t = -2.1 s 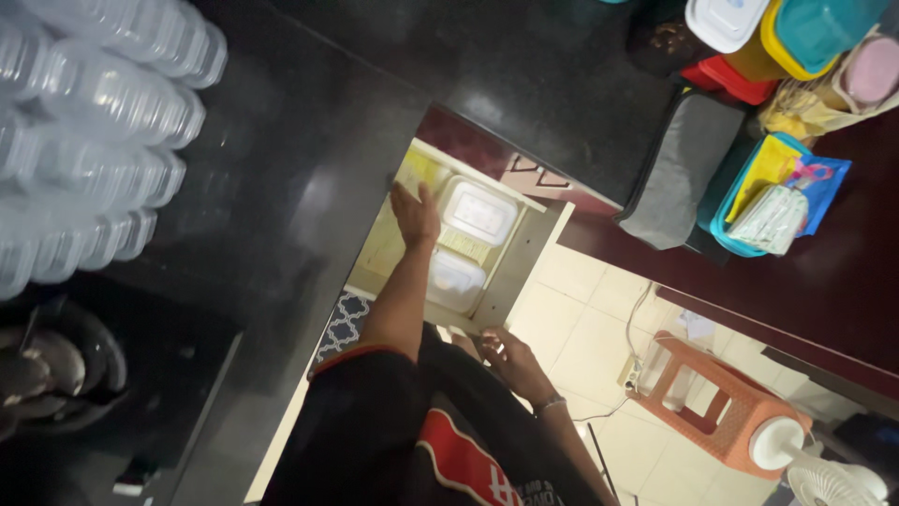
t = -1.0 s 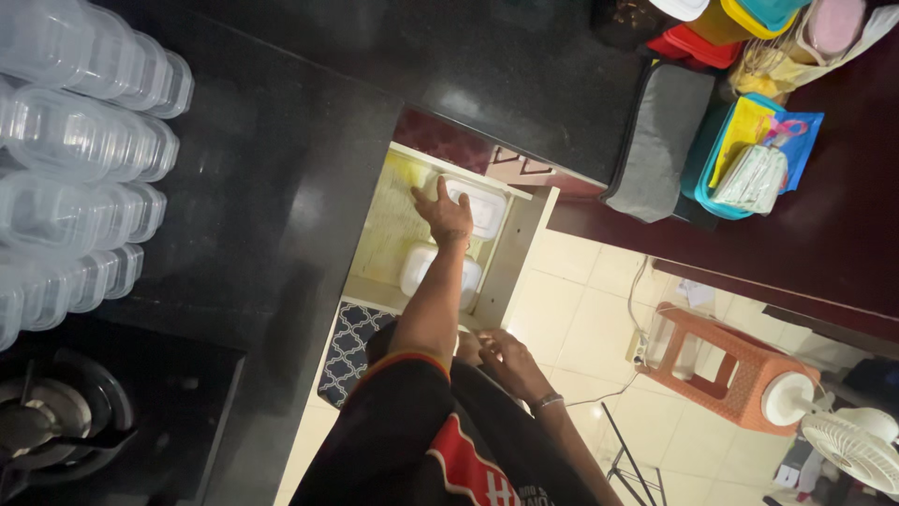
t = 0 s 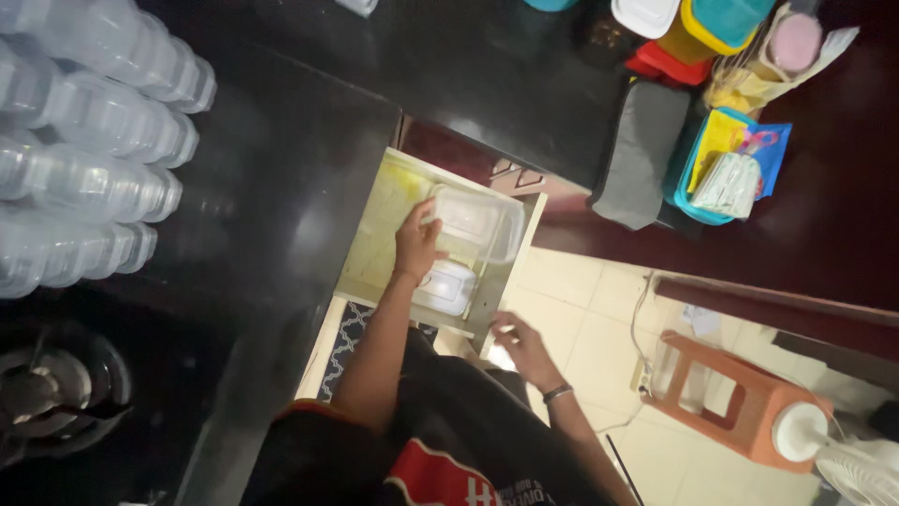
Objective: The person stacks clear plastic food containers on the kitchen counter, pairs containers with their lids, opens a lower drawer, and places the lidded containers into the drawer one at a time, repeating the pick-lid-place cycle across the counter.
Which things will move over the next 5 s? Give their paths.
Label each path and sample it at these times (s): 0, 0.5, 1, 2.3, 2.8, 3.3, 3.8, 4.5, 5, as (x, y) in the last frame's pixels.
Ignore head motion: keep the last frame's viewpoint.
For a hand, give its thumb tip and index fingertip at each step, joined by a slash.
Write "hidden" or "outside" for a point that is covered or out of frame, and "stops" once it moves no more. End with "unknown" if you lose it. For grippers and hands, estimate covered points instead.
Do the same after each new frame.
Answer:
clear rectangular plastic container: (476, 222) (527, 318) (621, 395) outside (359, 368) (172, 290) (235, 263) (230, 248) (227, 259)
left hand: (440, 224)/(435, 200) (492, 298)/(477, 256) (575, 350)/(551, 319) outside outside outside (209, 410)/(179, 384) (290, 260)/(284, 252) (292, 266)/(287, 262)
right hand: (498, 328)/(492, 315) (552, 340)/(548, 337) (621, 415)/(630, 410) (392, 477)/(387, 466) (365, 339)/(359, 332) (250, 290)/(241, 282) (370, 313)/(361, 287) (456, 353)/(461, 328) (449, 350)/(453, 324)

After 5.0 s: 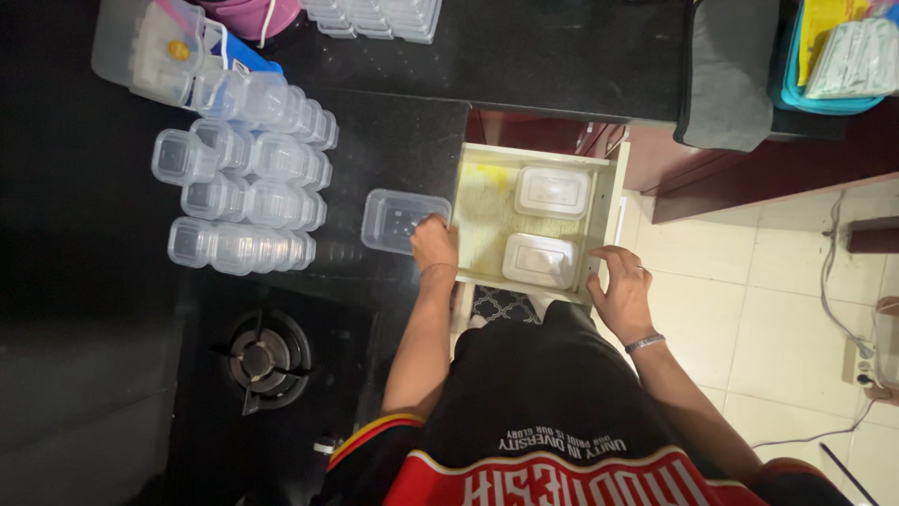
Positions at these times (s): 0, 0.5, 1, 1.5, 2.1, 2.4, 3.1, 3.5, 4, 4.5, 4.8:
clear rectangular plastic container: (406, 222) (401, 226) (396, 241) stops
clear rectangular plastic lid: (539, 260) (539, 260) (539, 260) (539, 260) (539, 260) (539, 260) (539, 260) (539, 260) (539, 260) (523, 280) (520, 286)
left hand: (449, 226)/(445, 224) (445, 227)/(439, 224) (441, 231)/(434, 229) (456, 223)/(438, 228) (414, 311)/(422, 315) (437, 327)/(443, 331) (440, 334)/(446, 336) (446, 331)/(451, 331) (445, 331)/(450, 331) (444, 321)/(448, 318) (430, 321)/(434, 318)
right hand: (593, 279)/(593, 253) (592, 281)/(593, 257) (593, 281)/(594, 256) (591, 276)/(591, 251) (595, 239)/(591, 224) (511, 263)/(496, 247) (503, 279)/(485, 269) (498, 287)/(480, 275) (514, 279)/(515, 245) (527, 284)/(526, 258) (531, 285)/(534, 268)

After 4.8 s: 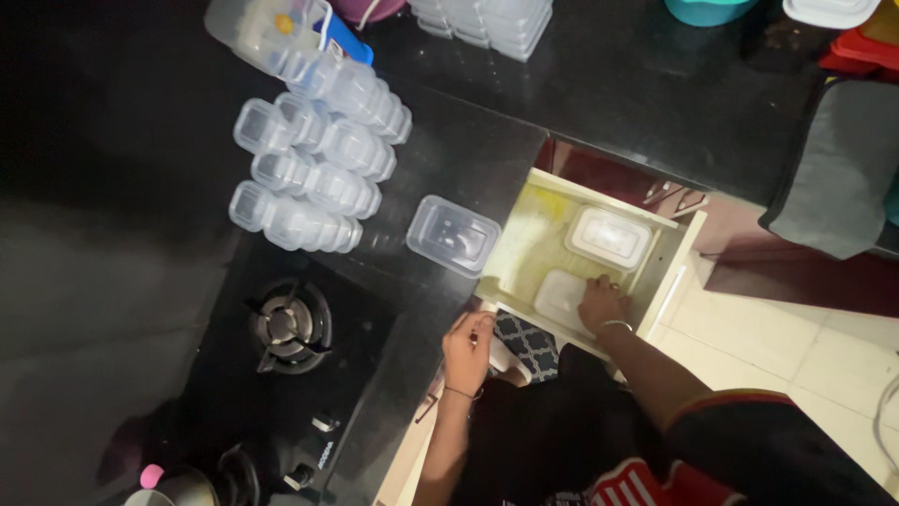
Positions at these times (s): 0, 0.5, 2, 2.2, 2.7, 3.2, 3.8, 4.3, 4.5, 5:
clear rectangular plastic lid: (575, 302) (562, 312) (447, 194) (454, 187) stops
cream kitchen drawer: (587, 267) (587, 267) (587, 267) (587, 267) (587, 267) (587, 267) (536, 257) (502, 250) (496, 240) (479, 260)
left hand: (488, 318)/(492, 316) (441, 309)/(447, 304) (348, 371)/(357, 364) (349, 365)/(357, 358) (386, 291)/(396, 287) (392, 307)/(400, 301) (363, 330)/(372, 321) (334, 362)/(344, 352) (339, 376)/(350, 365) (359, 381)/(366, 369)
right hand: (585, 304)/(591, 287) (585, 293)/(585, 281) (447, 217)/(440, 199) (478, 188)/(477, 174) (656, 302)/(653, 298) (630, 309)/(630, 307) (584, 298)/(583, 292) (516, 290)/(518, 274) (479, 302)/(484, 284) (475, 320)/(474, 299)

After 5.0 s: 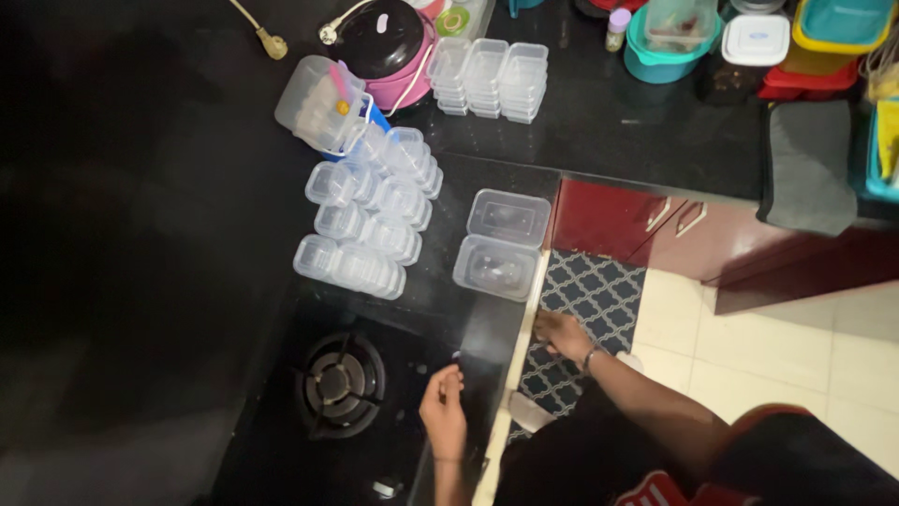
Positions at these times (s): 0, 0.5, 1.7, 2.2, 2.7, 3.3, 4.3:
clear rectangular plastic container: (496, 267) (490, 250) (660, 112) (640, 86) (649, 106) (622, 81) (622, 81)
clear rectangular plastic lid: (508, 219) (508, 219) (508, 219) (508, 219) (508, 219) (541, 201) (649, 208)
cream kitchen drawer: (539, 274) (534, 249) stops
left hand: (453, 375)/(455, 367) (488, 264)/(462, 276) (590, 123)/(586, 121) (518, 139)/(518, 136) (516, 137)/(515, 134) (551, 163)/(494, 144) (638, 216)/(631, 210)
right hand: (544, 330)/(538, 314) (687, 289)/(677, 279) (680, 115)/(684, 126) (649, 116)/(654, 97) (637, 143)/(641, 146) (634, 140)/(632, 117) (705, 218)/(690, 213)

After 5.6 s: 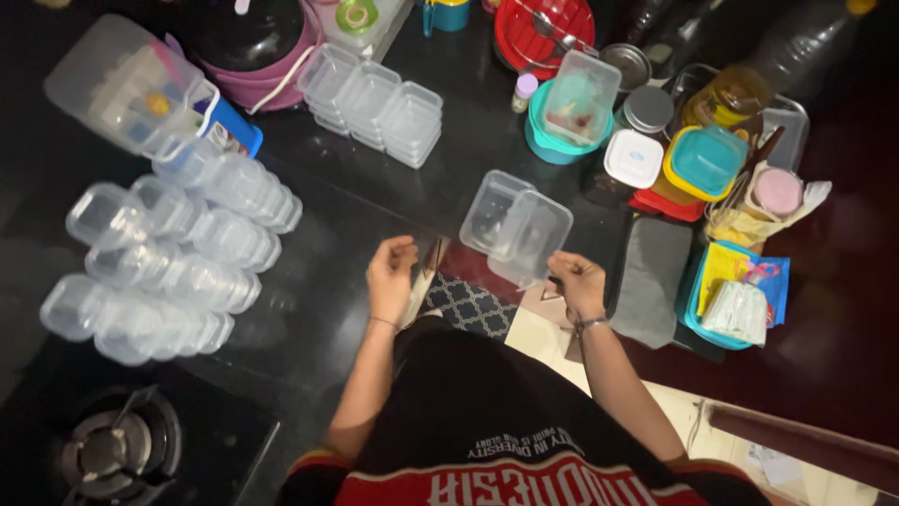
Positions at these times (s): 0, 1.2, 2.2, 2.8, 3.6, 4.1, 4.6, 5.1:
clear rectangular plastic container: (497, 214) (497, 214) (517, 193) (511, 201) (532, 267) (571, 382) (549, 456) outside
clear rectangular plastic lid: (531, 239) (500, 199) (516, 186) (510, 196) (534, 265) (574, 381) (551, 456) outside
left hand: (411, 253)/(411, 240) (497, 187)/(494, 153) (521, 183)/(527, 154) (509, 182)/(512, 152) (517, 270)/(492, 239) (564, 332)/(559, 337) (542, 394)/(534, 399) (310, 486)/(337, 489)
right hand: (551, 260)/(553, 256) (522, 221)/(528, 224) (518, 196)/(535, 173) (517, 204)/(537, 179) (547, 270)/(575, 243) (619, 353)/(590, 350) (578, 423)/(562, 410) outside/(409, 500)

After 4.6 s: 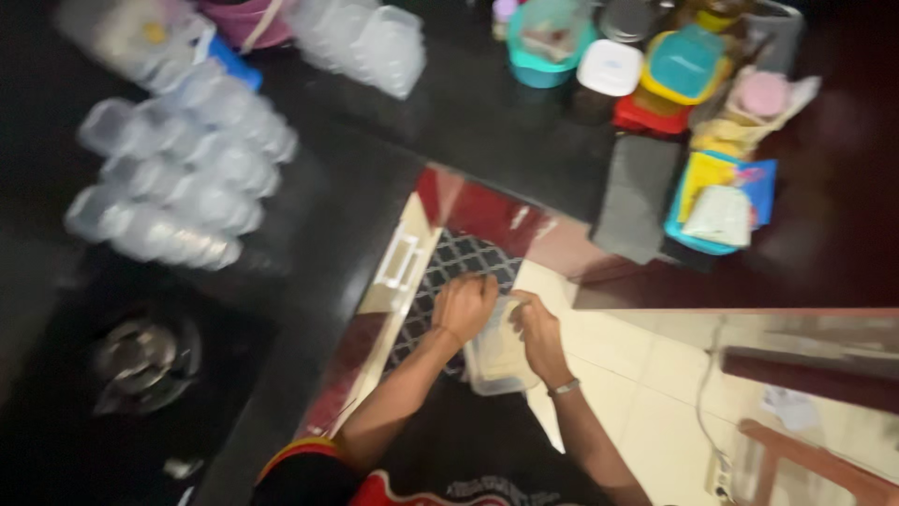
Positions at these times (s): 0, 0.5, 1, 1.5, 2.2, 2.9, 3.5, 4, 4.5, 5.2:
clear rectangular plastic container: (500, 344) (340, 401) (325, 302) (264, 265) (248, 278) (249, 281) (227, 276) stops
clear rectangular plastic lid: (500, 343) (343, 399) (328, 301) (266, 265) (249, 277) (248, 280) (226, 275) stops
left hand: (490, 279)/(485, 289) (259, 371)/(290, 379) (165, 434)/(201, 419) (195, 339)/(202, 330) (190, 309)/(199, 304) (186, 313)/(194, 308) (189, 332)/(194, 325) (197, 415)/(203, 402) (203, 439)/(204, 427) (407, 375)/(413, 367)
right hand: (525, 305)/(513, 298) (355, 404)/(355, 385) (342, 305)/(350, 300) (274, 253)/(282, 246) (239, 256)/(244, 239) (236, 255)/(244, 246) (343, 277)/(343, 277) (378, 393)/(378, 383) (391, 418)/(390, 401) (620, 374)/(607, 360)

